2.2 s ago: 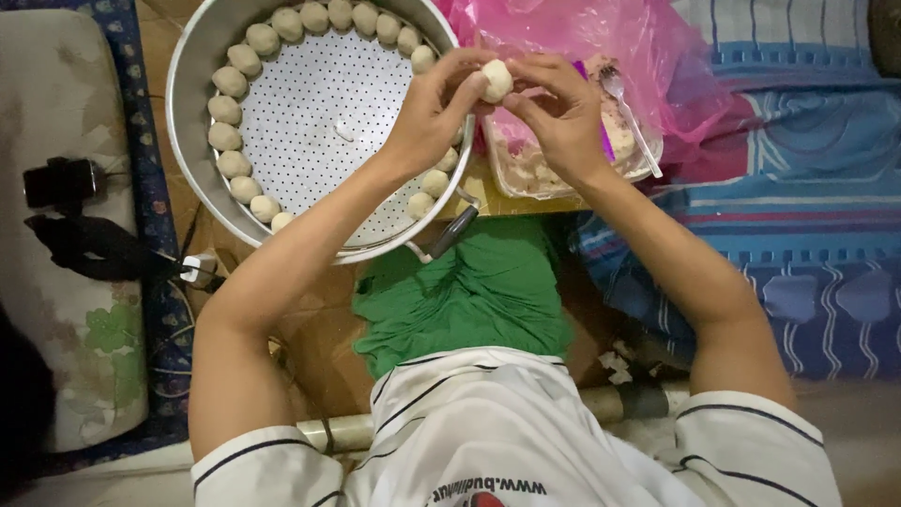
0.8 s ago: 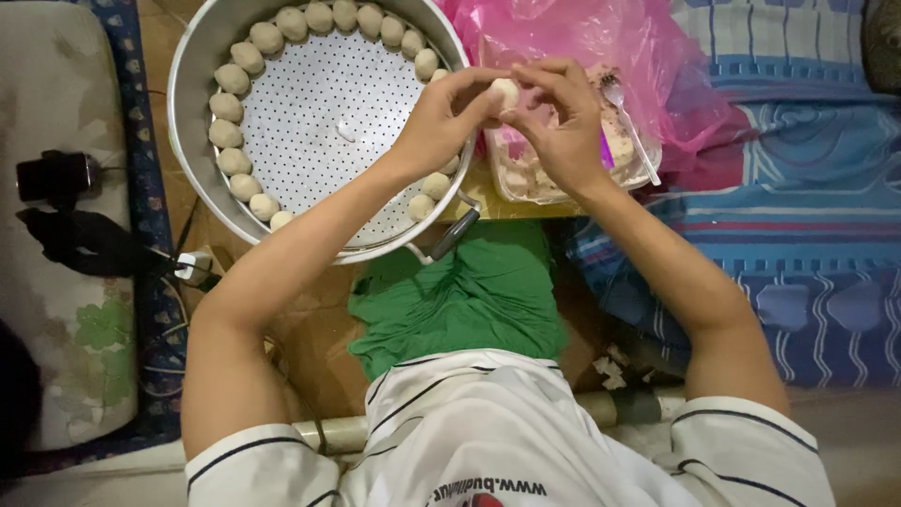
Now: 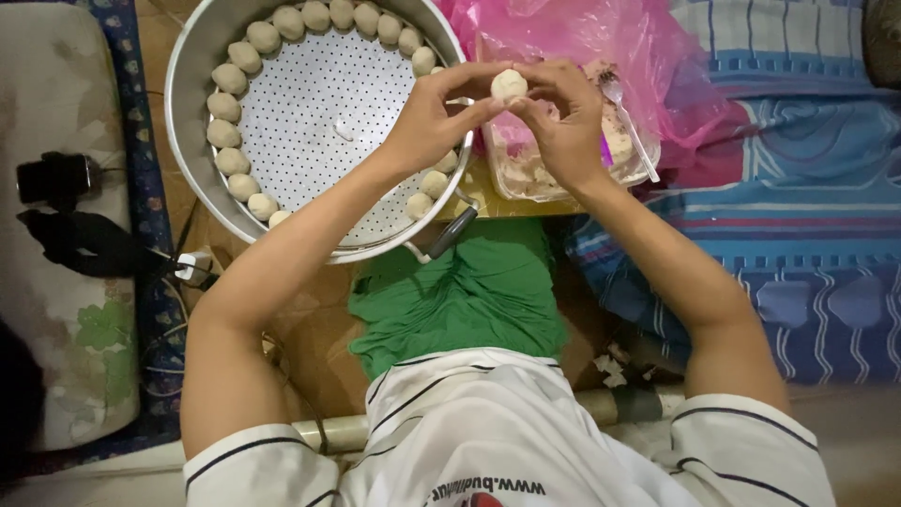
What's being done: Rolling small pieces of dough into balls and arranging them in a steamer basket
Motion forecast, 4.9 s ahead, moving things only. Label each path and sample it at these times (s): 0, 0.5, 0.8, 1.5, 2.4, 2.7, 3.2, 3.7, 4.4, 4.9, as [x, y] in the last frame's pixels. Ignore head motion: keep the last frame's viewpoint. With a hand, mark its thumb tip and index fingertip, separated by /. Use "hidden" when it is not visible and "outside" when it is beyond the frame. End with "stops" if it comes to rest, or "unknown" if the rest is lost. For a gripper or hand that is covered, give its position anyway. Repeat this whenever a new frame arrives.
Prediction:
smooth pale dough ball: [508, 87] [507, 90] [501, 89] [480, 83] [476, 68] [479, 79] [500, 96] [501, 89] [505, 88] [499, 98]
left hand: [500, 110]/[511, 68] [492, 89]/[507, 97] [490, 90]/[504, 72] [463, 62]/[493, 93] [481, 82]/[486, 52] [475, 68]/[493, 57] [506, 126]/[510, 79] [494, 100]/[500, 71] [504, 120]/[506, 61] [508, 127]/[514, 75]
right hand: [506, 98]/[511, 73] [499, 108]/[512, 75] [485, 126]/[507, 71] [491, 117]/[490, 66] [517, 94]/[511, 55] [502, 105]/[505, 62] [501, 108]/[504, 75] [509, 105]/[517, 59] stops

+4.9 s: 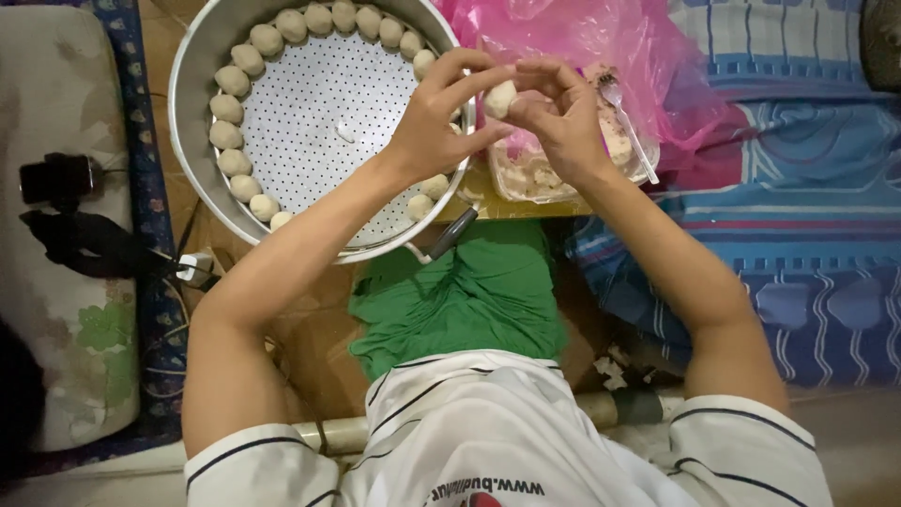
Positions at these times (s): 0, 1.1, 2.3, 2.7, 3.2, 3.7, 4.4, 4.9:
smooth pale dough ball: [500, 99] [497, 84] [477, 72] [475, 63] [475, 65] [497, 95] stops
left hand: [508, 128]/[514, 76] [498, 98]/[500, 60] [486, 86]/[492, 53] [484, 87]/[480, 30] [465, 64]/[472, 14] [505, 117]/[496, 87] [506, 118]/[500, 83] [505, 125]/[506, 77]
right hand: [513, 110]/[518, 66] [496, 116]/[522, 41] [521, 89]/[515, 56] [524, 85]/[514, 60] [522, 87]/[512, 62] [507, 98]/[503, 79] [505, 106]/[503, 76] [506, 106]/[503, 72]

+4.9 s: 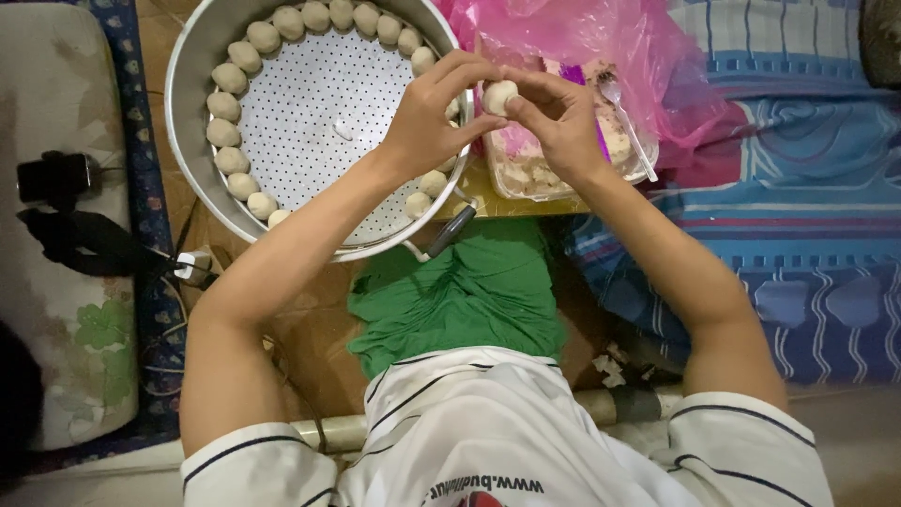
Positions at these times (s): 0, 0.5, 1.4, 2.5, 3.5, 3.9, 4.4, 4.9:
smooth pale dough ball: [500, 97] [483, 93] [472, 71] [501, 86] [496, 86] [490, 90] [498, 86] [502, 79]
left hand: [504, 124]/[505, 76] [498, 110]/[498, 76] [465, 58]/[486, 44] [505, 113]/[507, 58] [497, 111]/[497, 68] [495, 107]/[500, 75] [500, 109]/[503, 68] [495, 100]/[495, 65]
right hand: [506, 105]/[502, 71] [519, 79]/[500, 66] [515, 83]/[500, 72] [506, 103]/[504, 63] [513, 88]/[502, 62] [500, 107]/[503, 66] [506, 104]/[505, 63] [506, 106]/[516, 59]

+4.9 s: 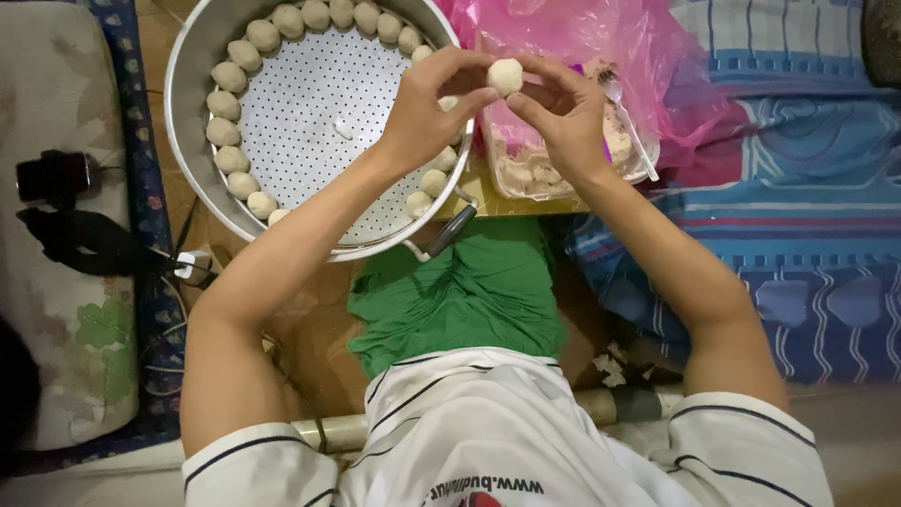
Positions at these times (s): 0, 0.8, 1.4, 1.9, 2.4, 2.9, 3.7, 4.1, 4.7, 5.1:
smooth pale dough ball: [504, 77] [501, 87] [500, 91] [498, 90] [502, 91] [505, 82] [504, 88] [476, 58] [352, 201] [391, 215]
left hand: [497, 98]/[497, 63] [499, 100]/[501, 71] [495, 99]/[496, 77] [492, 100]/[496, 65] [493, 110]/[502, 71] [495, 94]/[499, 73] [499, 106]/[503, 66] [470, 66]/[481, 32] [356, 214]/[360, 189] [376, 223]/[392, 200]
right hand: [508, 105]/[518, 58] [506, 100]/[515, 75] [501, 114]/[511, 73] [507, 104]/[511, 82] [512, 99]/[512, 75] [516, 103]/[520, 59] [511, 100]/[515, 64] [524, 93]/[527, 51] [518, 181]/[500, 148] [514, 176]/[492, 142]

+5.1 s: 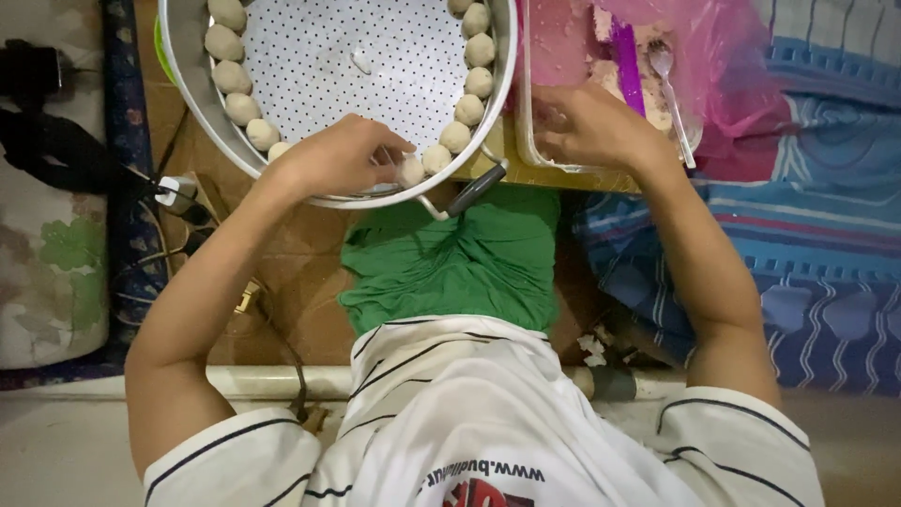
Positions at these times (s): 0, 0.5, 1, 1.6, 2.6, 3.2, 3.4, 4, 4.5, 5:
smooth pale dough ball: [410, 170] [418, 177] [427, 177] stops
small rough dough lump: hidden hidden hidden hidden hidden [616, 43] [598, 52] [583, 51] [561, 20] outside
left hand: [388, 177]/[407, 154] [408, 186]/[416, 167] [434, 110]/[434, 89] [516, 3]/outside [515, 24]/[528, 15] [546, 44]/outside [585, 88]/[607, 33] [581, 52]/[591, 33] outside/[497, 4] outside
right hand: [544, 144]/[525, 102] [543, 140]/[523, 109] [553, 116]/[547, 92] [596, 144]/[567, 115] [591, 130]/[569, 113] [612, 53]/[616, 32] [588, 64]/[603, 27] [598, 52]/[576, 41] [595, 146]/[577, 142] [585, 132]/[566, 123]

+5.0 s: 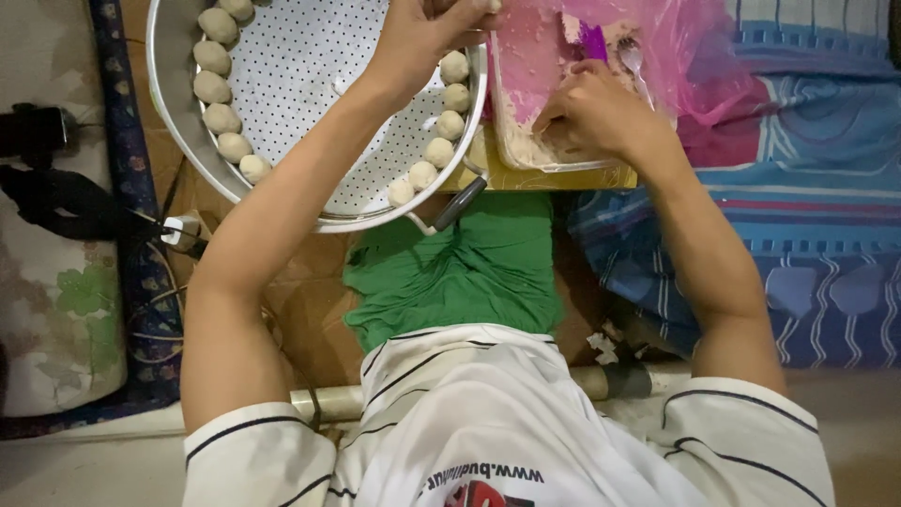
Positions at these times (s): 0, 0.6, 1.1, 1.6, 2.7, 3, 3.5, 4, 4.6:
small rough dough lump: [493, 6] [504, 54] [524, 83] [507, 39] [504, 39] [503, 34] [509, 42] [531, 74] [501, 51]
left hand: [483, 7]/[492, 1] [504, 39]/[523, 20] [527, 62]/[550, 74] [514, 40]/[518, 40] [507, 53]/[525, 11] [515, 43]/[525, 32] [510, 50]/[526, 6] [531, 59]/[546, 66] [499, 31]/[517, 46]
right hand: [560, 136]/[541, 130] [556, 85]/[554, 63] [526, 88]/[523, 62] [576, 127]/[552, 89] [585, 134]/[557, 117] [576, 133]/[556, 111] [569, 103]/[549, 95] [538, 81]/[531, 65] [548, 127]/[531, 81]

